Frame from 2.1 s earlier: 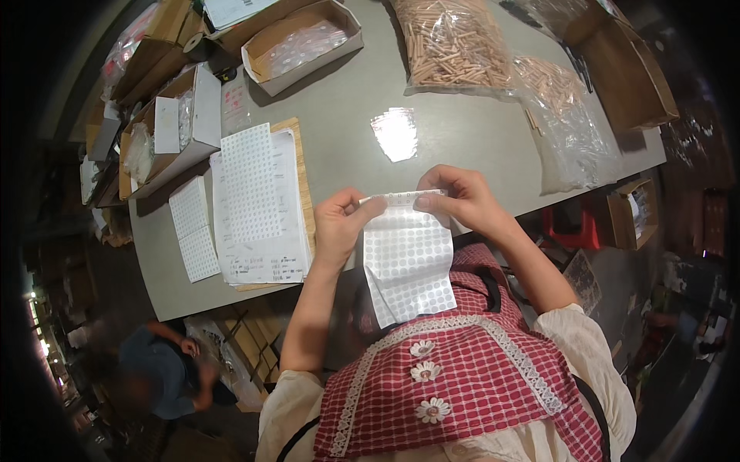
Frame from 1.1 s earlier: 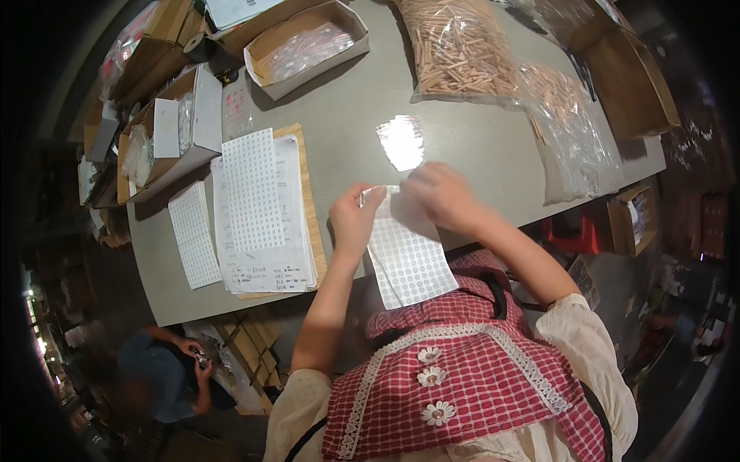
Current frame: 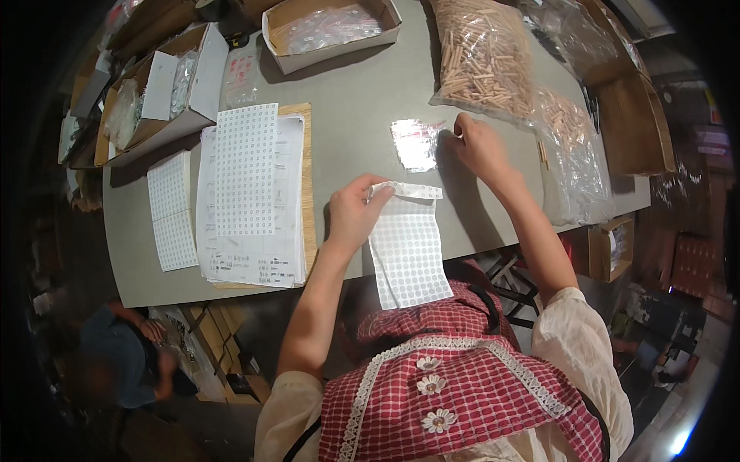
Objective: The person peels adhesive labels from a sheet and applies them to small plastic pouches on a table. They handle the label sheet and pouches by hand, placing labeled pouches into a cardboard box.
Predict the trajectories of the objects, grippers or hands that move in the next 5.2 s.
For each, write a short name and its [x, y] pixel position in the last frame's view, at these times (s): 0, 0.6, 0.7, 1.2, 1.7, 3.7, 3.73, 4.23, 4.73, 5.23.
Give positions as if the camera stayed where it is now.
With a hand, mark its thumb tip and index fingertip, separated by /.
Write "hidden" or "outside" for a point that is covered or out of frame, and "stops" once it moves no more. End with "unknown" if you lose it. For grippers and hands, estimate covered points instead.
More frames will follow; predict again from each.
white sticker sheet with folded edge: [408, 245] [406, 248] [407, 246] [410, 240] [411, 237] [416, 237] [416, 237] [415, 238] [392, 246] [393, 246]
left hand: [387, 190]/[385, 187] [384, 187]/[388, 184] [385, 184]/[389, 183] [382, 182]/[391, 181] [382, 184]/[383, 182] [384, 176]/[390, 188] [384, 176]/[390, 188] [384, 178]/[387, 182] [401, 199]/[396, 193] [398, 198]/[391, 195]
right hand: [448, 139]/[457, 134] [412, 201]/[399, 188] [417, 194]/[405, 180] [435, 143]/[436, 137] [431, 146]/[430, 137] [444, 148]/[444, 138] [443, 149]/[443, 139] [445, 164]/[450, 152] [422, 211]/[426, 209] [431, 200]/[426, 188]

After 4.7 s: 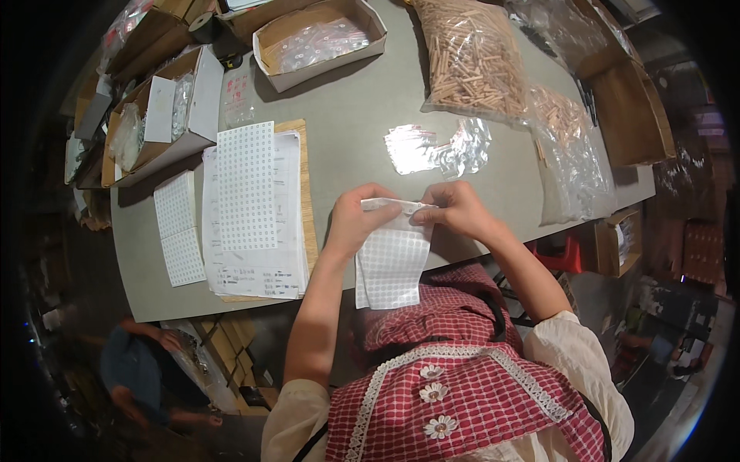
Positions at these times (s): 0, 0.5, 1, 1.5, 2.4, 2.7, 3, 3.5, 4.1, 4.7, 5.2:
white sticker sheet with folded edge: [393, 254] [393, 253] [392, 250] [395, 248] [395, 249] [393, 248] [395, 247] [392, 245] [388, 236] [365, 213] [377, 208]
bunch of small clear pouches: [468, 144] [468, 144] [468, 144] [468, 144] [468, 144] [468, 144] [468, 144] [468, 144] [481, 139] [484, 95] [327, 37]
left hand: [399, 207]/[394, 201] [396, 206]/[389, 204] [394, 200]/[388, 199] [394, 197]/[387, 199] [395, 198]/[388, 197] [393, 197]/[387, 196] [393, 196]/[388, 197] [389, 197]/[383, 197] [372, 191]/[369, 189] [347, 175]/[344, 172] [356, 185]/[346, 166]
right hand: [420, 218]/[425, 215] [429, 207]/[423, 195] [434, 209]/[422, 202] [441, 146]/[448, 141] [437, 197]/[434, 189] [444, 207]/[429, 194] [445, 192]/[436, 177] [409, 119]/[391, 102] [463, 158]/[465, 128] [469, 106]/[467, 97] [350, 55]/[348, 24]

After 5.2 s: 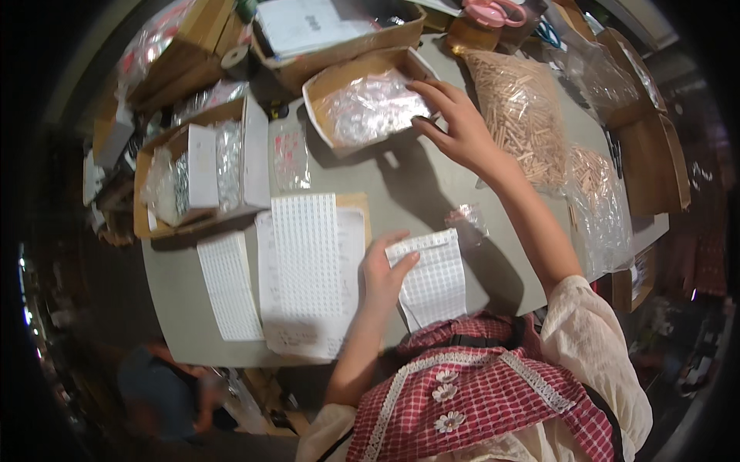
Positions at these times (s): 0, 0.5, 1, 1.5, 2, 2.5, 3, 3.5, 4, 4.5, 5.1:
white sticker sheet with folded edge: [430, 278] [450, 289] [468, 318] [458, 329] [458, 323] [457, 317] [441, 316] [415, 302] [416, 301] [437, 309] [448, 324]
small clear pouch: hidden hidden hidden hidden hidden hidden hidden [465, 182] [421, 151] hidden hidden
left hand: [412, 256]/[402, 235] [433, 262]/[421, 239] [457, 298]/[458, 275] [457, 300]/[454, 300] [458, 296]/[458, 295] [460, 289]/[456, 289] [442, 284]/[437, 282] [404, 270]/[394, 250] [384, 275]/[384, 267] [409, 281]/[415, 268] [436, 296]/[435, 289]
right hand: [415, 128]/[413, 90] [476, 263]/[475, 239] [484, 288]/[493, 263] [472, 302]/[475, 291] [473, 288]/[470, 279] [480, 257]/[482, 249] [491, 232]/[485, 221] [481, 183]/[482, 180] [427, 165]/[418, 140] [453, 269]/[439, 263] [475, 301]/[464, 291]

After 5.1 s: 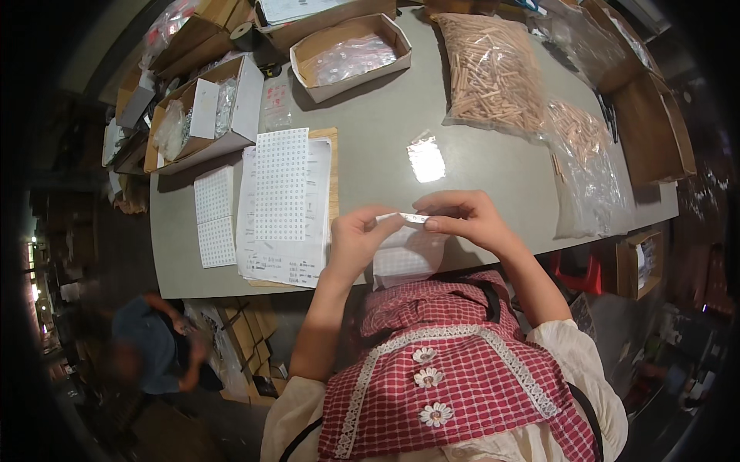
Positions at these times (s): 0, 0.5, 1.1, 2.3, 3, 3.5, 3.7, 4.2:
white sticker sheet with folded edge: [407, 251] [414, 259] [415, 243] [437, 241] [442, 238] [443, 234] [439, 234] [428, 239]
left hand: [395, 221]/[396, 216] [404, 222]/[404, 223] [393, 202]/[394, 211] [419, 200]/[421, 201] [422, 194]/[422, 206] [423, 192]/[420, 198] [421, 191]/[420, 197] [424, 198]/[425, 197]
right hand: [431, 221]/[420, 211] [424, 227]/[423, 213] [432, 167]/[429, 159] [439, 201]/[437, 190] [443, 162]/[445, 159] [446, 157]/[443, 151] [451, 152]/[456, 145] [449, 206]/[451, 199]

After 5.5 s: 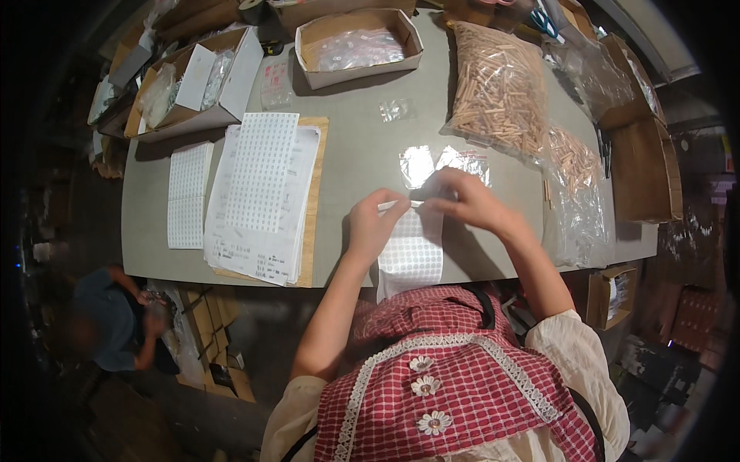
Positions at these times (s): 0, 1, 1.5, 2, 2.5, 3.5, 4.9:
white sticker sheet with folded edge: [410, 248] [412, 246] [411, 246] [402, 244] [395, 241] [395, 236] [313, 240]
small clear pouch: [395, 110] [395, 110] [395, 110] [395, 110] [395, 110] [384, 126] hidden
bunch of small clear pouches: [466, 164] [466, 164] [466, 164] [466, 164] [466, 164] [466, 164] [457, 180]
left hand: [406, 203]/[402, 205] [404, 200]/[399, 203] [402, 199]/[398, 203] [381, 200]/[379, 202] [371, 195]/[370, 199] [375, 197]/[372, 200] [253, 212]/[258, 214]
right hand: [433, 200]/[434, 190] [435, 193]/[438, 185] [426, 179]/[427, 173] [424, 182]/[425, 171] [413, 199]/[408, 190] [391, 126]/[394, 119] [465, 183]/[491, 155]

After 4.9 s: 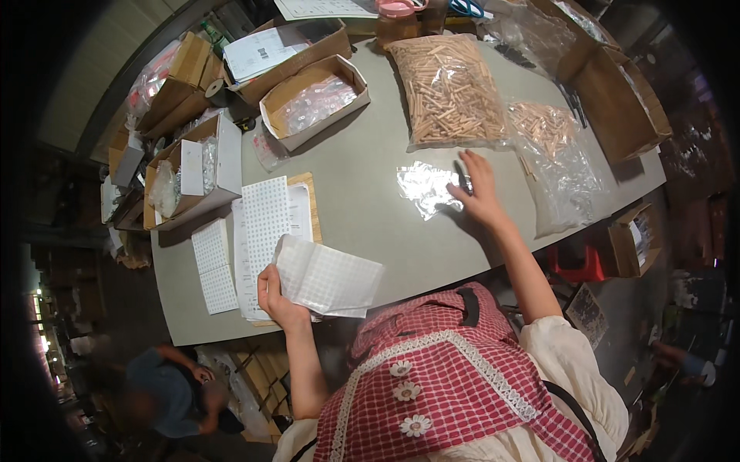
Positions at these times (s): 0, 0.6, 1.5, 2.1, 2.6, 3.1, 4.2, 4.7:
white sticker sheet with folded edge: [328, 277] [316, 243] [337, 248] [364, 214] [370, 208] [379, 211] [369, 211] [372, 212]
bunch of small clear pouches: [432, 188] [415, 154] hidden hidden hidden hidden hidden hidden
stack of printed white papers: [266, 51] [266, 51] [266, 51] [266, 51] [266, 51] [266, 51] [264, 47] [285, 44]
left hand: [271, 267]/[276, 268] [269, 228]/[269, 227] [305, 231]/[300, 224] [263, 333]/[251, 325] [168, 176]/[160, 159] [176, 80]/[179, 76] [249, 66]/[250, 73] [282, 74]/[289, 56]
right hand: [445, 187]/[461, 153] [413, 159]/[420, 155] [336, 209]/[327, 195] [369, 160]/[366, 157] [385, 160]/[388, 151] [401, 165]/[404, 162] stops

